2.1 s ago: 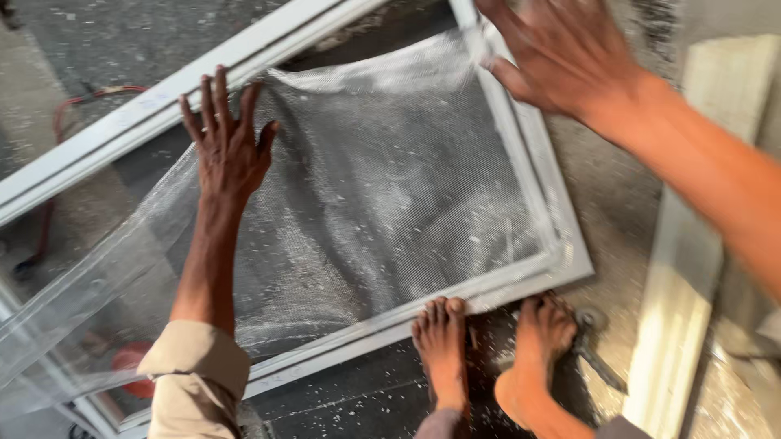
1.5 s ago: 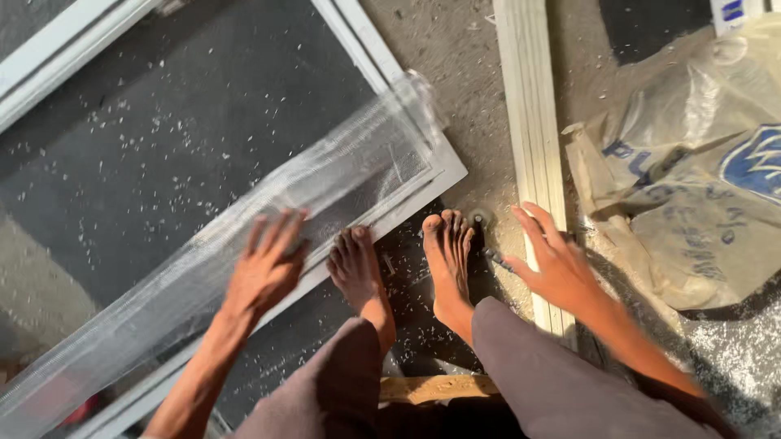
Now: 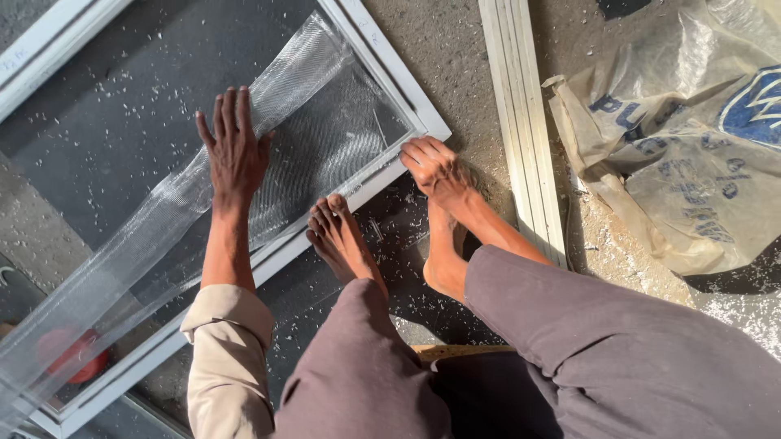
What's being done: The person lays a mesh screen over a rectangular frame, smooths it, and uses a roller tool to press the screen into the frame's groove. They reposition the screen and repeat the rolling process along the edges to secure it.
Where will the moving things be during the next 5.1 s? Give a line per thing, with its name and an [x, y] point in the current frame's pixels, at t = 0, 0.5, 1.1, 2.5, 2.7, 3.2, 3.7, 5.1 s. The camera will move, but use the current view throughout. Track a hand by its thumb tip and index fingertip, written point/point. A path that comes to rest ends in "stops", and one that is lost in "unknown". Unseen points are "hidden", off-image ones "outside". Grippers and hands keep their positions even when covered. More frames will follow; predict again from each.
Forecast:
translucent mesh screen: [201, 219] [201, 184] [226, 186] [238, 216] [243, 216] [236, 227] [223, 244] [219, 242]
white rectangular window frame: [171, 165] [171, 165] [171, 165] [171, 165] [171, 165] [171, 165] [175, 181] [164, 149]
left hand: [273, 130]/[240, 89] [300, 97]/[288, 82] [412, 167]/[383, 105] [408, 151]/[385, 131] [404, 147]/[384, 132] [407, 141]/[391, 127] [365, 178]/[359, 151] [318, 239]/[311, 216]
right hand: [414, 161]/[405, 152] [411, 155]/[407, 146] [440, 169]/[431, 158] [419, 142]/[421, 136] [420, 143]/[422, 136] [426, 141]/[428, 137] [418, 139]/[421, 134] [426, 121]/[423, 107]

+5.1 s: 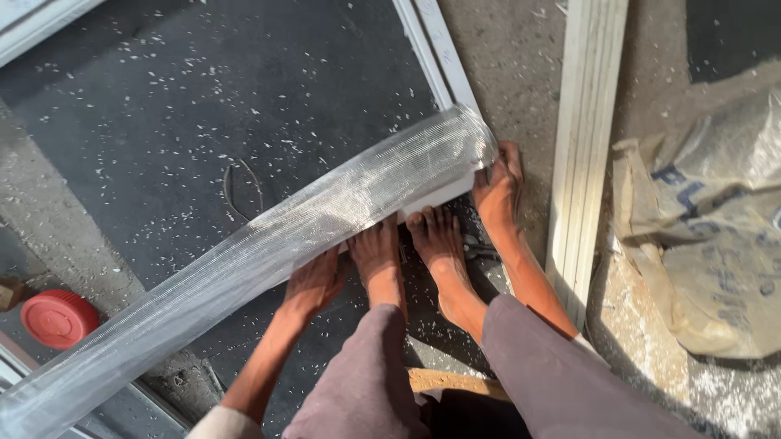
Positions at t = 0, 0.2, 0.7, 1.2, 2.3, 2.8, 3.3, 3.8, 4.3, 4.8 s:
translucent mesh screen: [250, 262] [255, 258] [255, 205] [260, 198] [149, 216] [17, 296] outside outside outside outside
white rectangular window frame: [195, 146] [197, 143] [212, 138] [212, 138] [70, 151] outside outside hidden outside outside
left hand: [346, 260]/[341, 234] [345, 247]/[342, 233] [454, 125]/[438, 105] [455, 133]/[439, 109] [157, 252]/[185, 269] [88, 323]/[88, 305] outside outside [93, 245]/[45, 217] [25, 253]/[51, 222]
right hand: [482, 162]/[483, 146] [501, 155]/[489, 144] [474, 155]/[475, 142] [480, 152]/[482, 134] [389, 70]/[417, 18] [400, 119]/[442, 69] [448, 225]/[468, 202] [306, 241]/[308, 223] [256, 377]/[238, 359] [276, 338]/[247, 299]

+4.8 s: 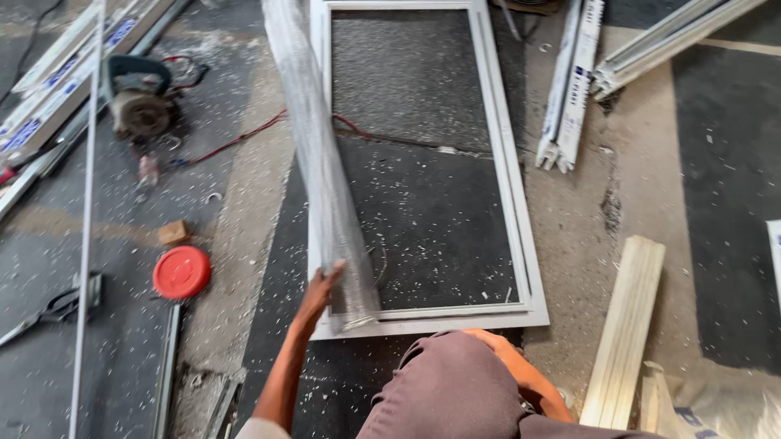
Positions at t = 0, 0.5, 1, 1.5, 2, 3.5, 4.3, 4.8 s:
translucent mesh screen: [321, 165] [308, 161] [340, 167] [343, 172] [365, 198] [420, 237] [423, 230] [438, 230]
left hand: [336, 266]/[333, 269] [372, 266]/[346, 263] [371, 274]/[345, 253] [370, 293]/[347, 252] [358, 313]/[350, 265] [374, 296]/[376, 269] [507, 300]/[478, 301] [450, 336]/[471, 298]
right hand: [451, 364]/[438, 338] [394, 336]/[399, 264] [416, 307]/[402, 284] [466, 259]/[489, 238] [493, 267]/[509, 240] [509, 342]/[505, 338] [519, 346]/[524, 320] [536, 319]/[534, 315]

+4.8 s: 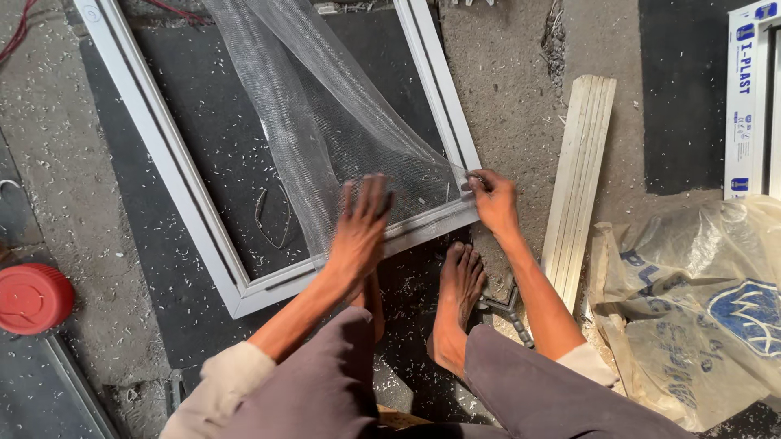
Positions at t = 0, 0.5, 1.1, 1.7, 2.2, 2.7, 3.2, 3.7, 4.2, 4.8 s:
translucent mesh screen: [323, 104] [300, 123] [301, 123] [317, 100] [330, 87] [342, 90] [350, 96] [349, 109] [349, 120] [352, 139]
left hand: [380, 235]/[392, 187] [242, 273]/[232, 237] [230, 263]/[214, 253] [340, 52]/[302, 57] [369, 8]/[367, 10] [410, 48]/[397, 15] [432, 35]/[403, 15] [454, 125]/[424, 104] [453, 134]/[426, 102] [375, 210]/[304, 163]
right hand: [471, 180]/[468, 173] [462, 188]/[466, 179] [469, 185]/[468, 176] [477, 174]/[477, 177] [475, 181]/[474, 179] [471, 169]/[476, 160] [462, 166]/[462, 159] [468, 170]/[469, 166] [468, 179]/[468, 171] [466, 185]/[471, 180]

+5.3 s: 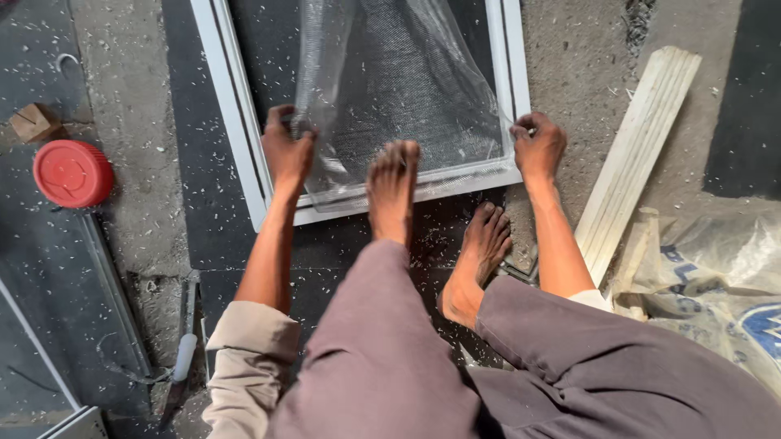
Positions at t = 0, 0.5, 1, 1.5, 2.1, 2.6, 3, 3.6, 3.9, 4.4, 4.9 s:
translucent mesh screen: [384, 61] [379, 44] [402, 30] [411, 13] [406, 33] [408, 51] [408, 65] [407, 69] [417, 73] [408, 90] [418, 107]
left hand: [313, 127]/[295, 104] [291, 109]/[279, 90] [400, 132]/[415, 106] [507, 59]/[486, 56] [508, 47]/[495, 27] [507, 70]/[487, 24] [509, 72]/[499, 31] [483, 56]/[449, 46] [517, 41]/[497, 40] [502, 56]/[485, 52] [515, 157]/[487, 116]

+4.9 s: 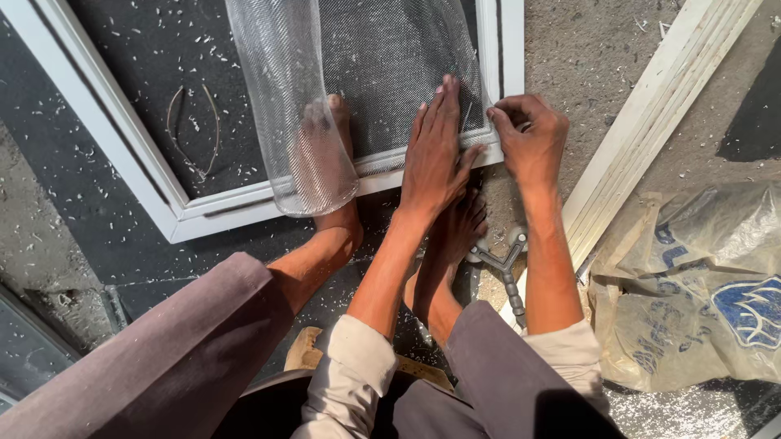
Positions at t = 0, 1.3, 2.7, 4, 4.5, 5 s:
translucent mesh screen: [354, 61] [348, 70] [358, 91] [337, 69] [334, 75] [332, 74]
Y-shaped two-wheel roller tool: [504, 268] [534, 224] [522, 122] [510, 123] stops
left hand: [487, 140]/[452, 80] [476, 143]/[462, 97] [474, 131]/[452, 87] outside [489, 35]/[478, 30] [496, 46]/[476, 8]
right hand: [492, 107]/[499, 104] [501, 226]/[535, 207] [500, 119]/[504, 119] [489, 119]/[493, 124] [491, 119]/[497, 121] [490, 119]/[499, 114]

